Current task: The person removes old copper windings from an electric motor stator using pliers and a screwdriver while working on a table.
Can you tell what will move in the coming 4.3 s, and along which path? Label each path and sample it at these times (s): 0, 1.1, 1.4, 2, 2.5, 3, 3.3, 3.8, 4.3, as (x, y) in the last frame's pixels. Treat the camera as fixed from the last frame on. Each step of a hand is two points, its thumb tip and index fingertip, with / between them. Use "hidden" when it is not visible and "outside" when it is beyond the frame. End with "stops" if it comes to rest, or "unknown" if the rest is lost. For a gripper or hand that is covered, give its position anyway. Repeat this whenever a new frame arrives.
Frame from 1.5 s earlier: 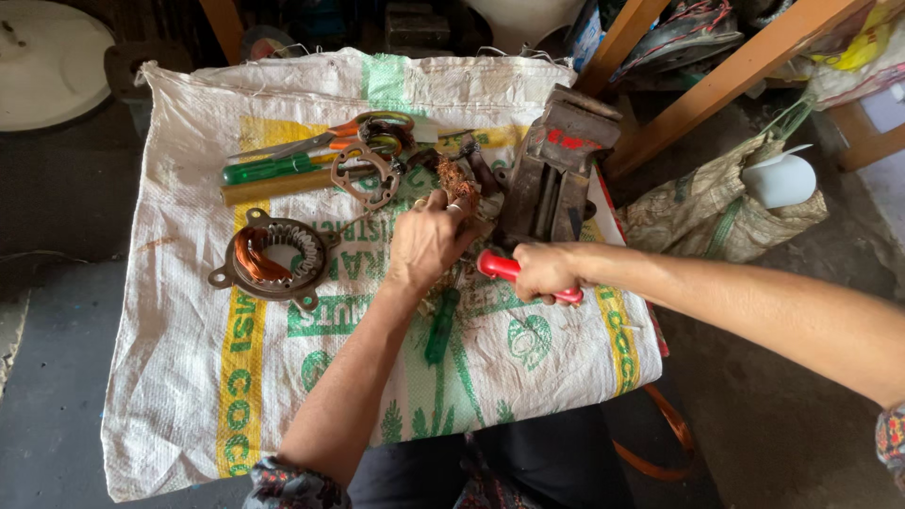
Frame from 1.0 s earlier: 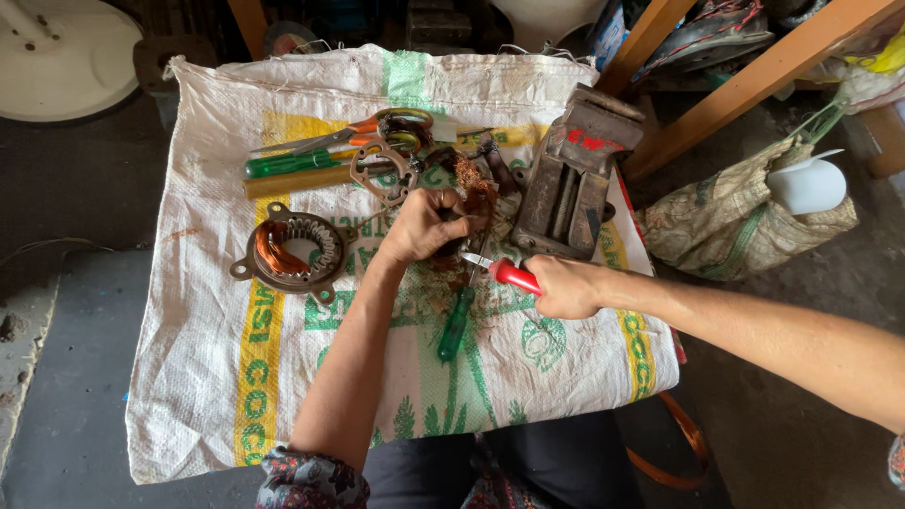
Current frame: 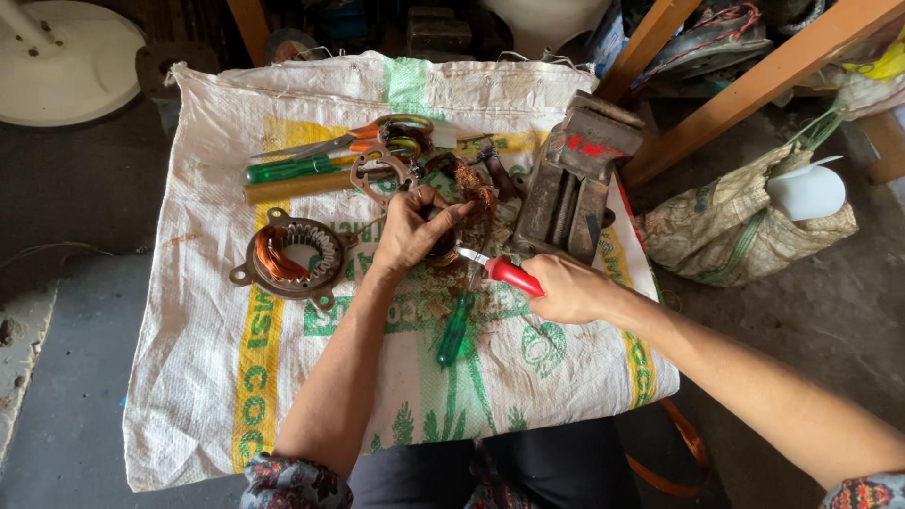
red-handled pliers: (512, 274) (519, 255) (509, 255) (512, 272) (510, 278) (493, 293) (507, 280) (511, 258) (506, 261)
left hand: (461, 212)/(443, 222) (471, 205)/(451, 217) (473, 212)/(461, 208) (482, 224)/(467, 212) (473, 224)/(470, 202) (465, 225)/(461, 206) (469, 216)/(441, 207) stops
right hand: (541, 302)/(542, 294) (528, 280)/(540, 275) (508, 276)/(521, 268) (538, 298)/(551, 295) (545, 299)/(540, 278) (529, 315)/(522, 283) (541, 308)/(536, 294) (541, 285)/(544, 271) (538, 286)/(540, 275)

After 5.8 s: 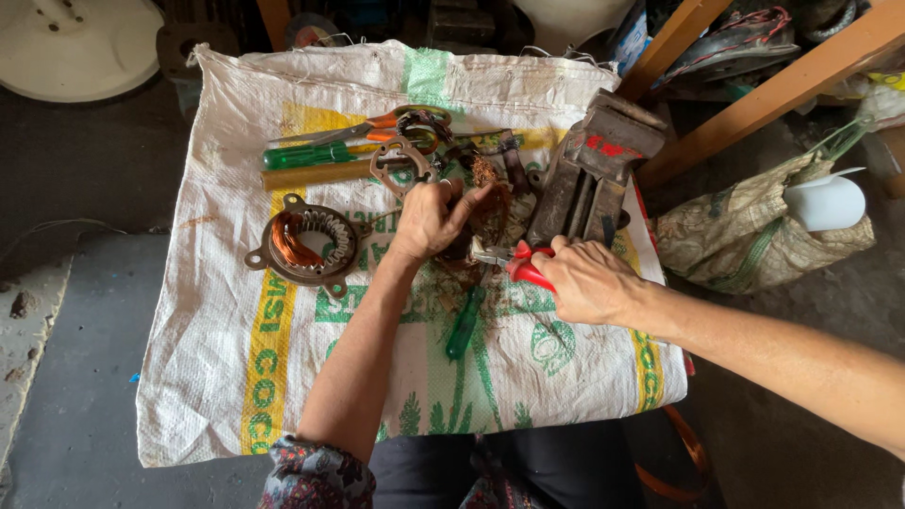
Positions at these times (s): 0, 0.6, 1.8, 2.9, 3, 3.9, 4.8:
left hand: (480, 193)/(457, 209) (471, 187)/(447, 207) (465, 191)/(451, 203) (481, 192)/(452, 209) (478, 192)/(454, 208) (465, 187)/(443, 217) (466, 195)/(438, 216)
right hand: (576, 288)/(551, 263) (556, 302)/(540, 268) (556, 303)/(559, 294) (575, 299)/(559, 258) (569, 298)/(541, 252) (558, 303)/(554, 275) (554, 305)/(553, 273)

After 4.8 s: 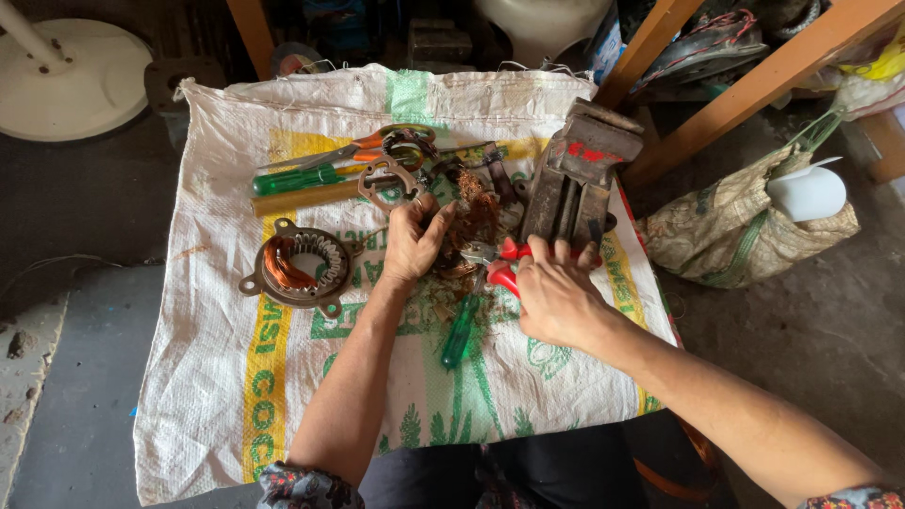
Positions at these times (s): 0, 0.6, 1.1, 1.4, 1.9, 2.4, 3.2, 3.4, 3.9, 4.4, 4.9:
red-handled pliers: (512, 266) (523, 259) (521, 255) (532, 284) (534, 288) (527, 308) (520, 296) (537, 285) (559, 241) (544, 265) (530, 278)
left hand: (451, 207)/(426, 229) (468, 211)/(436, 232) (465, 206)/(438, 230) (451, 192)/(432, 225) (459, 209)/(438, 226) (453, 207)/(444, 223) (451, 205)/(439, 224) stops
right hand: (545, 310)/(543, 278) (564, 283)/(547, 266) (542, 259)/(540, 246) (547, 295)/(545, 286) (553, 327)/(542, 310) (533, 343)/(519, 327) (515, 325)/(521, 323) (540, 315)/(540, 309) (561, 269)/(554, 263) (550, 305)/(566, 288) (537, 307)/(548, 290)

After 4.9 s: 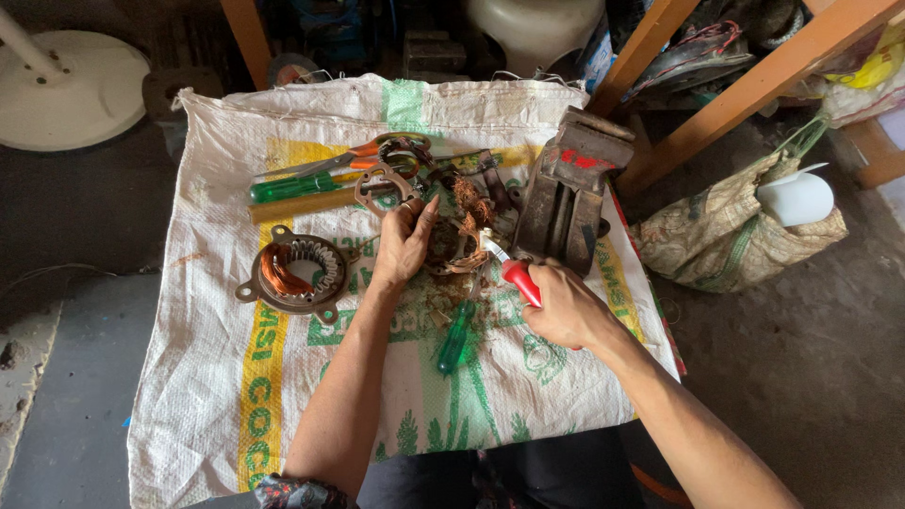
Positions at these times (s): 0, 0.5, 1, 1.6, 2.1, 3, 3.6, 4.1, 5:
red-handled pliers: (522, 280) (535, 250) (512, 291) (496, 276) (491, 285) (495, 289) (495, 288) (505, 265) (487, 274)
left hand: (435, 202)/(428, 227) (440, 203)/(431, 222) (445, 208)/(436, 221) (450, 212)/(442, 223) (458, 216)/(451, 218) (458, 213)/(451, 229) (452, 211)/(447, 223) (433, 207)/(435, 215) (446, 209)/(441, 220)
right hand: (529, 309)/(539, 292) (535, 289)/(530, 274) (550, 324)/(533, 302) (514, 290)/(516, 277) (499, 303)/(513, 299) (521, 309)/(521, 305) (514, 307)/(519, 301) (552, 295)/(539, 279) (523, 295)/(517, 293)

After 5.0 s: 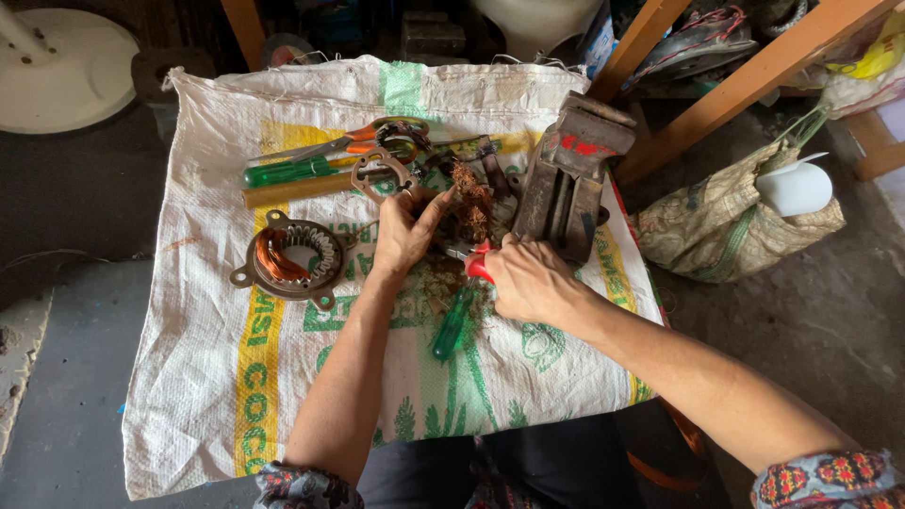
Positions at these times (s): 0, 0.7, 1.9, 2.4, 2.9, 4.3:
red-handled pliers: (488, 263) (493, 269) (517, 273) (522, 250) stops
dark, partly stripped motor stator: (434, 238) (435, 239) (432, 236) (427, 219) (431, 227) (425, 218)
left hand: (447, 196)/(442, 206) (444, 190)/(437, 207) (434, 186)/(431, 200) (420, 183)/(425, 193) (415, 183)/(428, 206) (420, 183)/(422, 201)
right hand: (525, 284)/(519, 283) (487, 293)/(513, 288) (504, 289)/(505, 298) (522, 264)/(515, 281) (543, 276)/(515, 282) (528, 291)/(506, 259)

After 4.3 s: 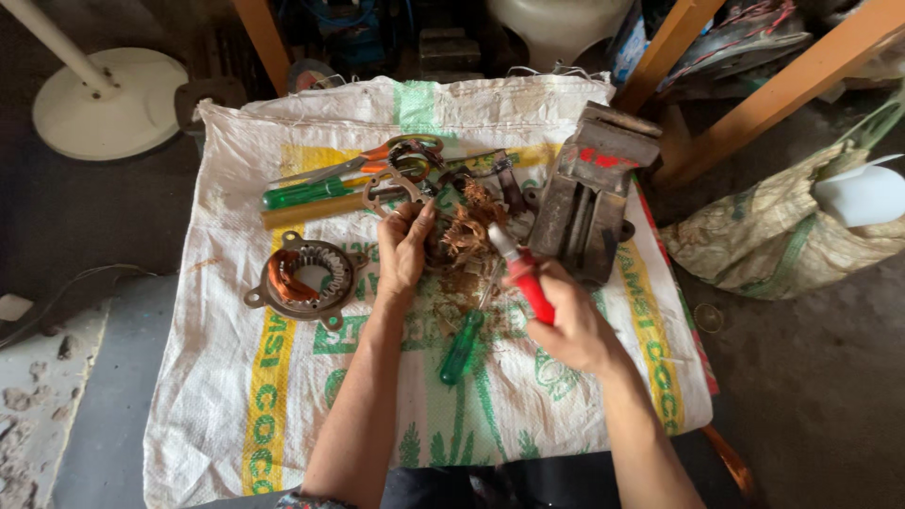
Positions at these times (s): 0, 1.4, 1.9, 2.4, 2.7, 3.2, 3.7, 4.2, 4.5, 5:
red-handled pliers: (527, 279) (504, 293) (516, 272) (514, 263) (510, 274) (505, 286) (527, 277) (519, 268) (521, 281) (499, 292)
tangled copper wire bundle: (472, 223) (466, 218) (464, 218) (465, 219) (469, 218) (465, 219) (477, 218) (476, 212) (473, 210) (472, 203)
right hand: (539, 318)/(514, 285) (511, 330)/(511, 296) (517, 317)/(524, 270) (523, 307)/(531, 261) (521, 311)/(513, 265) (524, 334)/(507, 323) (528, 321)/(517, 308) (515, 301)/(500, 277) (528, 323)/(528, 289) (511, 337)/(517, 307)

